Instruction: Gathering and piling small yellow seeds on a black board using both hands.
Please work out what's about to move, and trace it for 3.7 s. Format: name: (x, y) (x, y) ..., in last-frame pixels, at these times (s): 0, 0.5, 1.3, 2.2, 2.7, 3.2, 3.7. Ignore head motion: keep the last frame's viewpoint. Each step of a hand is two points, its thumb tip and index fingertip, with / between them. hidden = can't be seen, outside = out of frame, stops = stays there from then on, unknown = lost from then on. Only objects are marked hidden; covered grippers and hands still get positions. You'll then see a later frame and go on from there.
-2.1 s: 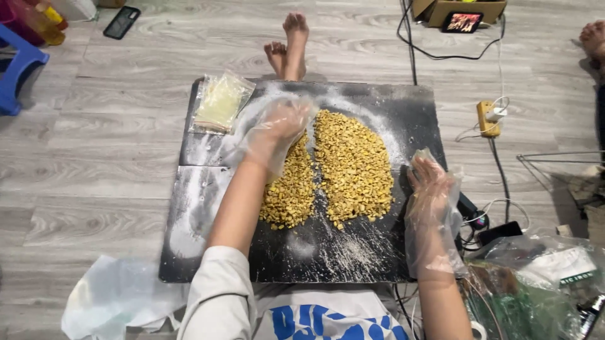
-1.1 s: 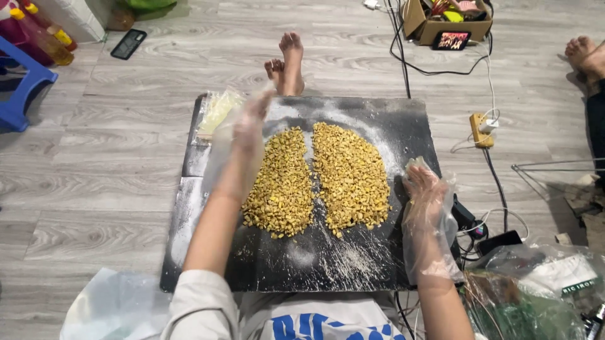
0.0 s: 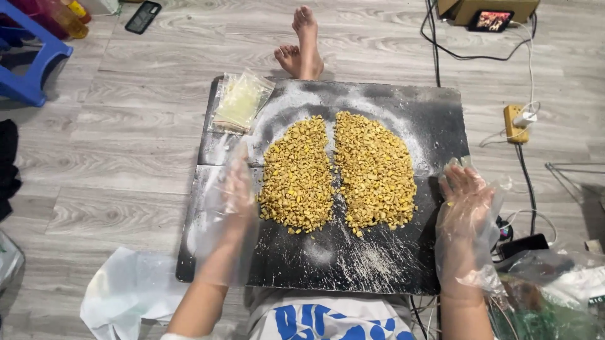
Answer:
left hand: (228, 204)/(227, 172) (296, 192)/(268, 167) (347, 206)/(332, 171) (313, 184)/(306, 160) (342, 198)/(325, 167) (350, 209)/(328, 168) (346, 200)/(327, 167)
right hand: (501, 191)/(470, 165) (496, 192)/(468, 166) (497, 190)/(469, 167) (491, 185)/(461, 164) (489, 181)/(457, 163) (492, 184)/(457, 163) (490, 186)/(457, 165)

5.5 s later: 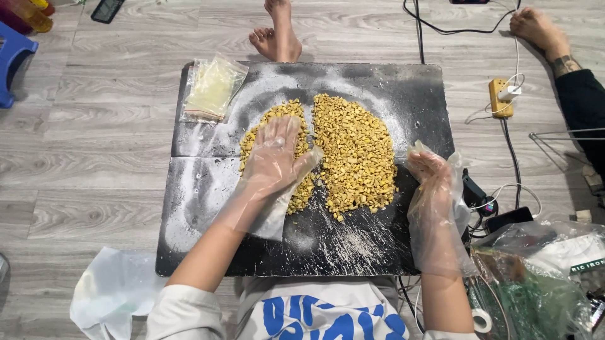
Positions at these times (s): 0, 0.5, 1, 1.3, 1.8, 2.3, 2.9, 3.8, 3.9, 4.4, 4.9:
left hand: (320, 155)/(297, 122) (254, 128)/(281, 115) (261, 133)/(286, 128) (307, 152)/(297, 137) (309, 168)/(304, 142) (313, 155)/(297, 127) (314, 153)/(296, 123) (317, 153)/(296, 126) (317, 153)/(297, 125) (299, 145)/(277, 113) (301, 146)/(281, 117)
right hand: (455, 168)/(422, 152) (455, 169)/(420, 154) (451, 165)/(420, 153) (449, 162)/(420, 150) (444, 158)/(416, 149) (328, 150)/(343, 117) (321, 158)/(337, 126) (327, 157)/(343, 122) (327, 158)/(342, 121) (343, 141)/(356, 109) (346, 143)/(359, 111)

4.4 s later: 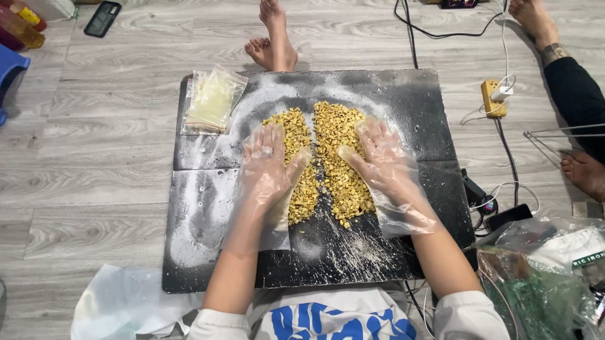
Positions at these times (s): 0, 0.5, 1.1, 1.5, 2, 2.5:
left hand: (302, 157)/(279, 126) (305, 159)/(283, 129) (303, 153)/(278, 126) (318, 161)/(298, 133) (327, 153)/(300, 129) (317, 162)/(298, 130)
right hand: (349, 154)/(358, 120) (351, 155)/(362, 122) (354, 139)/(367, 113) (349, 154)/(361, 121) stops

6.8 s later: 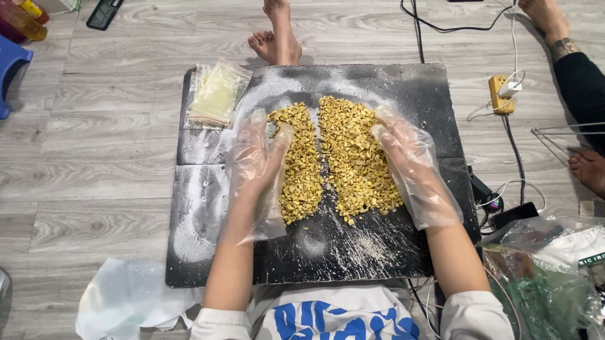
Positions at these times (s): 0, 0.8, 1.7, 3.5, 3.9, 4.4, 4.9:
left hand: (287, 127)/(263, 114) (318, 157)/(293, 124) (342, 158)/(327, 123) (312, 137)/(298, 111) (312, 149)/(288, 119) (337, 166)/(319, 131) (349, 177)/(338, 138)
right hand: (379, 136)/(377, 114) (368, 149)/(366, 112) (396, 135)/(367, 109) (413, 113)/(429, 101) (360, 141)/(365, 118) (351, 156)/(353, 125) (356, 165)/(348, 131)

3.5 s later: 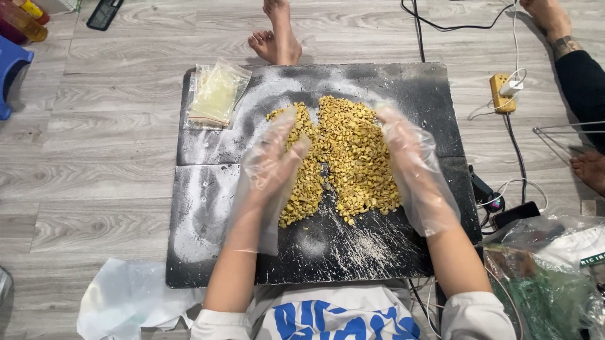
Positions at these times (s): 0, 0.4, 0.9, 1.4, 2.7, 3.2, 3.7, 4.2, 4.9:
left hand: (310, 138)/(296, 112) (310, 150)/(286, 120) (335, 166)/(317, 131) (347, 178)/(336, 139) (336, 169)/(318, 133) (337, 178)/(323, 142) (337, 165)/(326, 133) (330, 163)/(309, 130) (334, 169)/(316, 133)
right hand: (411, 113)/(427, 101) (358, 141)/(363, 118) (349, 157)/(351, 125) (354, 165)/(346, 131) (348, 161)/(349, 127) (359, 158)/(347, 126) (360, 147)/(358, 118) (357, 156)/(352, 132) (351, 158)/(350, 127)

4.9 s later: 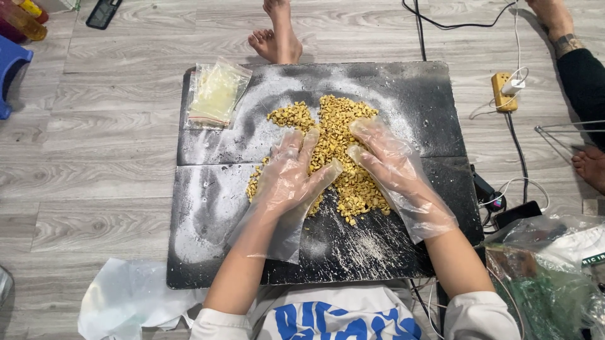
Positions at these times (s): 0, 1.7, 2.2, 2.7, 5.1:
left hand: (334, 169)/(315, 133) (334, 152)/(314, 130) (342, 158)/(335, 127) (283, 139)/(262, 131) (353, 197)/(333, 144)
right hand: (351, 158)/(350, 126) (374, 151)/(357, 123) (380, 151)/(351, 126) (366, 135)/(362, 124) (376, 139)/(352, 126)

